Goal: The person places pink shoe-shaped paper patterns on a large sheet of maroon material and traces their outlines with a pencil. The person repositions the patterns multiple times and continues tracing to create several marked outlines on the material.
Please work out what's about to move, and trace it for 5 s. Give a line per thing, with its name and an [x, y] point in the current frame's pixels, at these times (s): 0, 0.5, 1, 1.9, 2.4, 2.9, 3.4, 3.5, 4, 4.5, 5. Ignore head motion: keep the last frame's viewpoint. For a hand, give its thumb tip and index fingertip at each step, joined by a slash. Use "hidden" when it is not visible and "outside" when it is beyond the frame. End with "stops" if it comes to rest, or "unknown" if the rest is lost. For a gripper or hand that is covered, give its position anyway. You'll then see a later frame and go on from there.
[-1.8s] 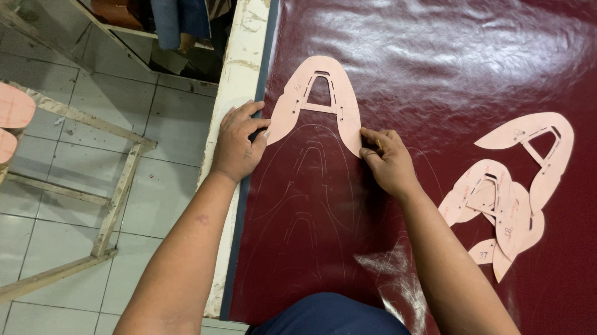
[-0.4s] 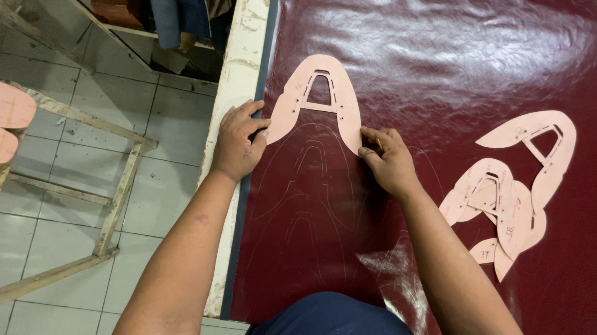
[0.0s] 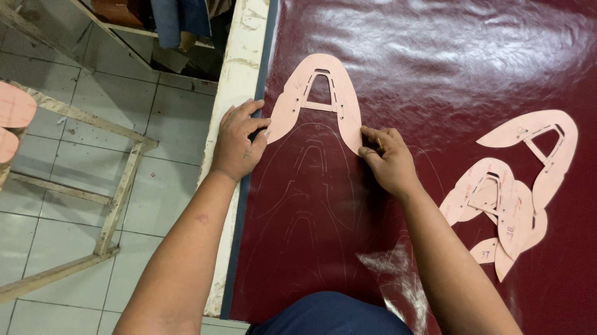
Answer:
thin yellow tracing pencil: [380, 145] [380, 146] [380, 146] [366, 136] [271, 113] [269, 117] hidden hidden hidden [368, 152] [360, 151]
left hand: [266, 132]/[270, 125] [266, 131]/[270, 125] [266, 131]/[270, 124] [352, 163]/[353, 129] [357, 157]/[343, 119] [355, 158]/[346, 122] [352, 164]/[352, 129] [353, 163]/[353, 129] [352, 164]/[352, 128] [351, 166]/[351, 129] [351, 167]/[327, 116]
right hand: [360, 150]/[363, 128] [360, 149]/[363, 128] [360, 150]/[363, 129] [363, 148]/[366, 131] [262, 124]/[266, 122] [261, 128]/[264, 126] [290, 63]/[292, 62] [297, 53]/[298, 52] [352, 58]/[354, 59] [376, 151]/[378, 146] [364, 152]/[366, 146]

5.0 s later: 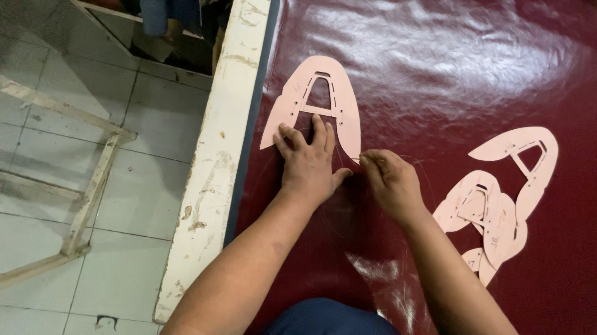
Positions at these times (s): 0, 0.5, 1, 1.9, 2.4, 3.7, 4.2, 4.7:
thin yellow tracing pencil: [358, 159] hidden hidden [363, 151] [381, 145] [363, 164] [357, 166] [354, 168]
left hand: [347, 175]/[326, 121] [342, 175]/[322, 123] [281, 131]/[285, 115] [283, 135]/[286, 103] [281, 124]/[291, 102] [279, 138]/[293, 90] stops
right hand: [363, 160]/[365, 154] [356, 152]/[364, 127] [351, 156]/[360, 129] [352, 154]/[359, 127] [370, 155]/[367, 134] [348, 156]/[358, 139] [349, 162]/[359, 139] [349, 164]/[355, 141]

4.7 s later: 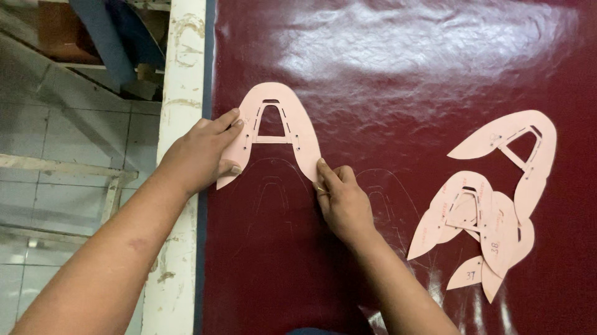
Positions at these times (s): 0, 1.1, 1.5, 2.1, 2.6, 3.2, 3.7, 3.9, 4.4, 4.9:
thin yellow tracing pencil: [323, 191] [333, 186] stops
left hand: [238, 173]/[242, 122] [229, 166]/[226, 147] [230, 167]/[228, 150] [229, 167]/[227, 148] [230, 165]/[227, 147] [208, 152]/[214, 135] [228, 162]/[230, 146] [233, 149]/[239, 145] [242, 135]/[256, 122] [221, 157]/[257, 116]

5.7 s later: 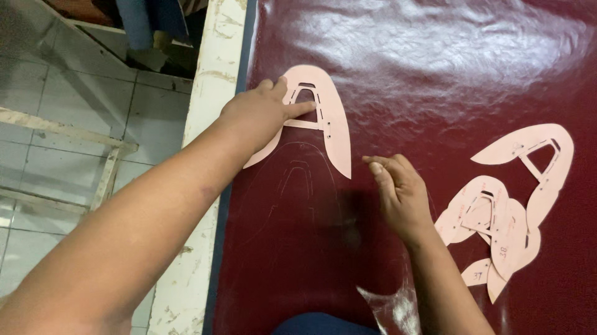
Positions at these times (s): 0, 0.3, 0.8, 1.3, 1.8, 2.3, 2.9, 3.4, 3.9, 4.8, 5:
thin yellow tracing pencil: [373, 162] [369, 163] [366, 180] [336, 152] [332, 129] [325, 114] [302, 87] [307, 121] [291, 136] [301, 113] [298, 109]
left hand: [271, 115]/[314, 106] [328, 120]/[289, 78] [323, 124]/[301, 89] [296, 125]/[319, 118] [280, 130]/[320, 120] [273, 110]/[281, 103] [279, 115]/[284, 109] [268, 114]/[279, 107] [269, 112]/[281, 102] [267, 114]/[284, 103] [266, 117]/[283, 105]
right hand: [376, 169]/[370, 162] [370, 166]/[369, 159] [367, 181]/[367, 176] [339, 153]/[342, 147] [329, 131]/[332, 125] [324, 118]/[329, 114] [302, 94]/[303, 90] [297, 124]/[301, 117] [291, 143]/[293, 138] [297, 114]/[298, 111] [291, 116]/[294, 112]

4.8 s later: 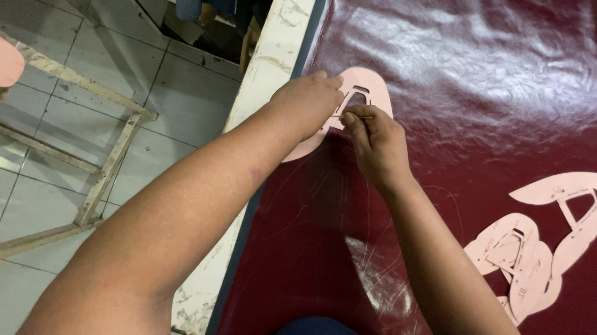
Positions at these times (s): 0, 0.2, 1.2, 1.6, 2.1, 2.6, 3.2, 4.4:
thin yellow tracing pencil: [353, 116] [351, 112] [356, 103] [363, 89] [372, 81] [382, 88] [382, 106] [390, 135]
left hand: [314, 110]/[332, 103] [312, 114]/[331, 104] [307, 116]/[329, 104] [318, 112]/[331, 106] [332, 109]/[345, 99] [327, 112]/[342, 104] [318, 110]/[344, 101] [312, 111]/[343, 102]
right hand: [349, 117]/[348, 114] [343, 118]/[344, 115] [350, 107]/[354, 105] [360, 88]/[364, 88] [369, 77]/[371, 77] [383, 85]/[384, 85] [387, 102]/[390, 101] [387, 135]/[393, 132]

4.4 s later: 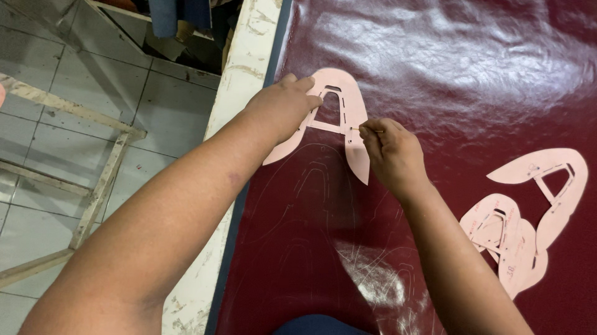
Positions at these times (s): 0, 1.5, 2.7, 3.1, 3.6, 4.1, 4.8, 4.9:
pink shoe-shaped paper pattern: [326, 115] [341, 219] [341, 219] [355, 231] [380, 227] [367, 224] [426, 144] [425, 146]
thin yellow tracing pencil: [365, 129] [361, 109] [394, 213] [425, 223] [464, 234] [503, 246] [473, 180] [473, 181]
pile of pink paper patterns: [522, 223] [522, 223] [522, 223] [522, 223] [522, 236] [561, 223] stops
left hand: [289, 114]/[318, 102] [288, 175]/[284, 158] [284, 174]/[282, 158] [307, 203]/[303, 187] [333, 283]/[344, 258] [330, 259]/[325, 242] [369, 194]/[369, 172] [367, 197]/[370, 176]
right hand: [362, 130]/[367, 126] [371, 109]/[360, 104] [371, 224]/[399, 204] [379, 256]/[382, 240] [416, 254]/[433, 224] [483, 241]/[492, 223] [455, 185]/[459, 175] [455, 185]/[462, 175]

